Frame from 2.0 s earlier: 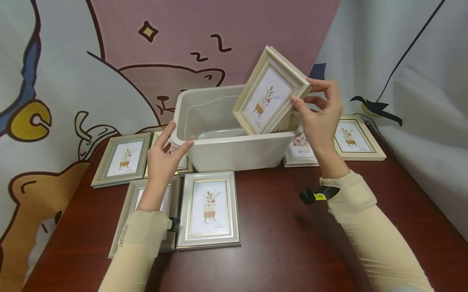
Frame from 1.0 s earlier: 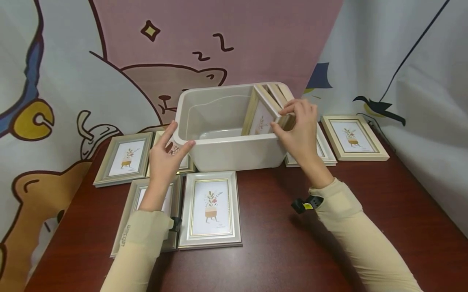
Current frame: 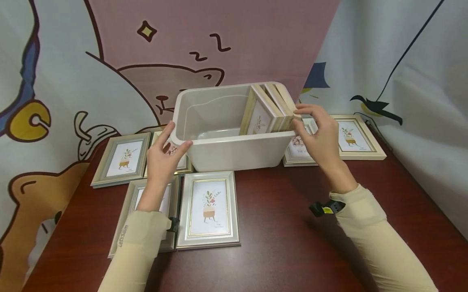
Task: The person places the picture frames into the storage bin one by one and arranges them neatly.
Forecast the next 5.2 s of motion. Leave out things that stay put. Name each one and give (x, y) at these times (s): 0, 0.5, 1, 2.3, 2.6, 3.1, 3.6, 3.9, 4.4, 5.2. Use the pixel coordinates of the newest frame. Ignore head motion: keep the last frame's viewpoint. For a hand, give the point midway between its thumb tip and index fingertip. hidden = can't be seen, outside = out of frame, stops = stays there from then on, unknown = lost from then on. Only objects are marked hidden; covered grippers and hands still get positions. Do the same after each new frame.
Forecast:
white picture frame with pink bouquet print: (301, 147) (301, 147) (301, 147) (306, 151) (307, 150) (311, 151) (313, 156) (315, 149) (330, 113) (353, 45)
right hand: (300, 115) (319, 112) (319, 112) (323, 130) (325, 129) (328, 127) (330, 129) (342, 123) (369, 98) (413, 57)

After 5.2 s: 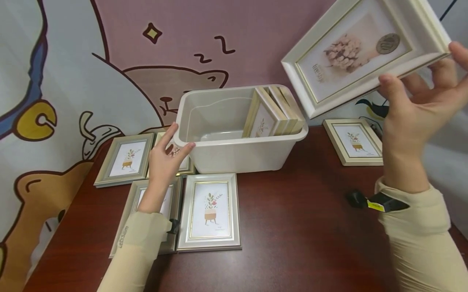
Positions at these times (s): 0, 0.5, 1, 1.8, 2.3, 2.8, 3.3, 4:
white picture frame with pink bouquet print: (360, 49) (284, 62) (262, 102) (253, 120) stops
right hand: (422, 61) (340, 72) (284, 99) (266, 114) (266, 120) (277, 122) (298, 124) (330, 122)

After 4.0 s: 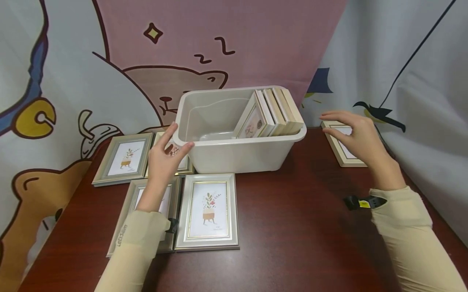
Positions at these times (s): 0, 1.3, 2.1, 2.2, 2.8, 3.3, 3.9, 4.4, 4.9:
cream picture frame with plant print: (349, 146) (348, 145) (342, 152) (341, 152) (332, 153) (349, 110) (370, 65) (305, 64) (258, 76)
right hand: (328, 123) (383, 152) (372, 155) (370, 153) (363, 154) (384, 125) (399, 95) (333, 93) (278, 100)

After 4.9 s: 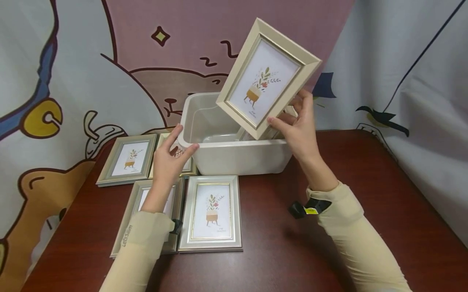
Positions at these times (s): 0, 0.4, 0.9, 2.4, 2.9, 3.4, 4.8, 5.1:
cream picture frame with plant print: (265, 79) (261, 90) (263, 102) (242, 133) stops
left hand: (193, 135) (193, 135) (194, 135) (193, 135) (193, 135) (192, 135) (227, 182) (234, 193)
right hand: (283, 103) (277, 111) (280, 108) (275, 126) (285, 121) (308, 121) (309, 126) (309, 127)

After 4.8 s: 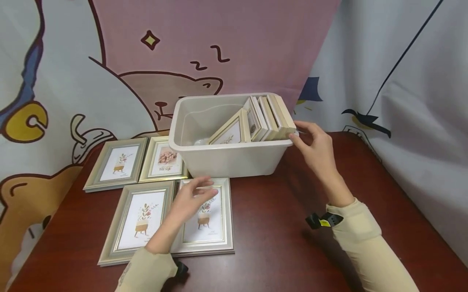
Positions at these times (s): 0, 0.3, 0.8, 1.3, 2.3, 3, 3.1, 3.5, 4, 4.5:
white picture frame with plant print: (205, 215) (205, 215) (204, 216) (214, 227) (230, 202) (205, 149) (197, 130) (182, 79) (203, 111) (230, 129)
left hand: (218, 184) (226, 195) (233, 200) (249, 225) (246, 228) (214, 183) (202, 166) (190, 109) (210, 123) (230, 141)

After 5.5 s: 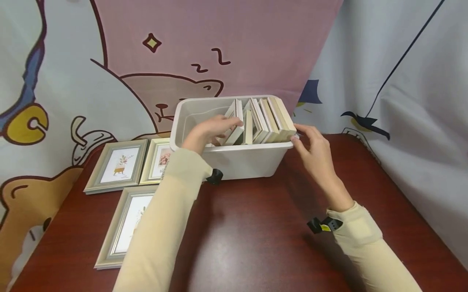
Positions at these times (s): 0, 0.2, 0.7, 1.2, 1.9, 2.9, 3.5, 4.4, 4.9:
white picture frame with plant print: (233, 125) (240, 122) stops
gray picture frame with plant print: (132, 223) (132, 223) (132, 223) (132, 223) (132, 223) (132, 223) (132, 223) (134, 234) (121, 235)
left hand: (245, 128) (250, 126) (252, 123) (250, 115) (241, 119) (173, 167) (174, 203) (170, 217) (160, 230)

